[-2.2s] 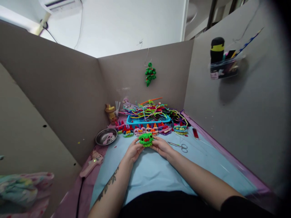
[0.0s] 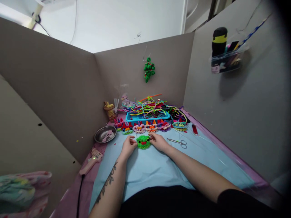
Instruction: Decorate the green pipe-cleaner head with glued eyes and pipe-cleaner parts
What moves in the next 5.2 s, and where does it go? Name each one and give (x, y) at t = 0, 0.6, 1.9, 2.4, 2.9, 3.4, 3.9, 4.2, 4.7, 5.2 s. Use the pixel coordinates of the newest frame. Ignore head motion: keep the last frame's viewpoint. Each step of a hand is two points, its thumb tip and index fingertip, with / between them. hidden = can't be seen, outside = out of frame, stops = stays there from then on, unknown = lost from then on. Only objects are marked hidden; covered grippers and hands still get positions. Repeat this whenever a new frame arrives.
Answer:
lime green pipe cleaner: hidden hidden hidden hidden (141, 97) (138, 111) (137, 111) (112, 107) (110, 109) (120, 111)
lime green pipe cleaner: hidden hidden hidden hidden hidden hidden hidden hidden (128, 105) (124, 110)
left hand: (137, 144)/(135, 138) (131, 137)/(131, 136) unknown
right hand: (151, 141)/(148, 135) (154, 138)/(150, 132) (161, 105)/(161, 104) (153, 99)/(152, 99) (142, 98)/(141, 99) (139, 114)/(136, 116) (142, 112)/(140, 112) (146, 104)/(144, 104) (130, 109)/(128, 108) (128, 111)/(127, 113)

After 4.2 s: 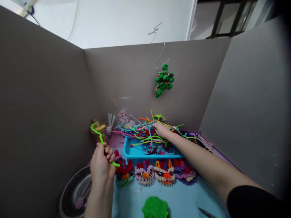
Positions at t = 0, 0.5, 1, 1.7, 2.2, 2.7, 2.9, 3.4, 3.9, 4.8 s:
lime green pipe cleaner: (103, 143) (97, 147) (116, 144) (111, 138) (95, 141) outside outside outside outside outside
lime green pipe cleaner: hidden (128, 129) (123, 145) (114, 142) (99, 149) hidden hidden outside outside outside
left hand: (105, 139)/(108, 145) (116, 142)/(116, 144) (129, 144)/(128, 144) (122, 146)/(123, 149) (111, 147)/(111, 152) (129, 217)/(127, 203) outside outside outside outside
right hand: (155, 128)/(152, 127) (131, 134)/(129, 131) (128, 142)/(128, 145) (129, 140)/(126, 130) (139, 132)/(137, 133) outside outside (166, 202)/(164, 216) outside/(183, 207) outside

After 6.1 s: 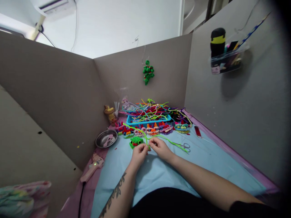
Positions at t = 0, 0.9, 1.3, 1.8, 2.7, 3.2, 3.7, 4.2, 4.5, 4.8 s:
lime green pipe cleaner: (142, 132) (149, 131) (149, 131) (146, 130) (144, 130) (142, 133) (142, 132) (145, 132) (148, 132) (153, 130)
left hand: (149, 145)/(150, 151) (151, 147)/(151, 150) (151, 147)/(150, 151) (150, 147)/(151, 151) (150, 146)/(145, 145) (149, 146)/(145, 144) (148, 146)/(148, 145) (149, 145)/(150, 149) (151, 147)/(152, 151) (147, 143)/(147, 146)

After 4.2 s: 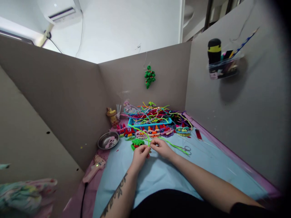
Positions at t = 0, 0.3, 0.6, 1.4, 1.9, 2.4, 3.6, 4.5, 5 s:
lime green pipe cleaner: (146, 134) (150, 135) (154, 132) (153, 138) (146, 133) (150, 147) (151, 137) (148, 148) (151, 147)
left hand: (150, 147)/(151, 152) (152, 149)/(153, 153) (148, 145)/(148, 148) (154, 152)/(153, 157) (148, 147)/(149, 151) (151, 150)/(152, 152) (149, 147)/(149, 150) (149, 150)/(152, 151) (151, 150)/(151, 151)

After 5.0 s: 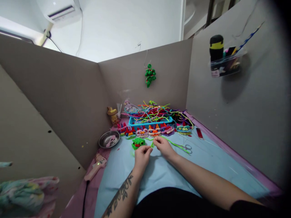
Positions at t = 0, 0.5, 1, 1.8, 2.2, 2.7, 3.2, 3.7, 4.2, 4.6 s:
right hand: (153, 141)/(155, 144) (152, 142)/(154, 145) (152, 142)/(154, 145) (153, 148)/(151, 147) (154, 148)/(152, 148) (153, 149)/(150, 148) (154, 149)/(149, 142) (152, 148)/(151, 148) (154, 145)/(155, 149) (151, 149)/(148, 148)

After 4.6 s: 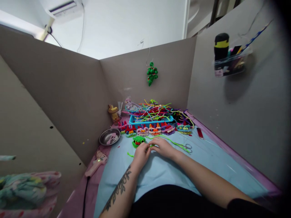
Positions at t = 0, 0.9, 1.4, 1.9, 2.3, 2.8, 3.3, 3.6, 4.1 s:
right hand: (151, 147)/(149, 146) (150, 142)/(151, 145) (150, 141)/(152, 143) (150, 141)/(152, 143) (153, 143)/(152, 144) (154, 141)/(155, 144) (153, 140)/(154, 143) (152, 139)/(153, 142) (154, 141)/(153, 142)

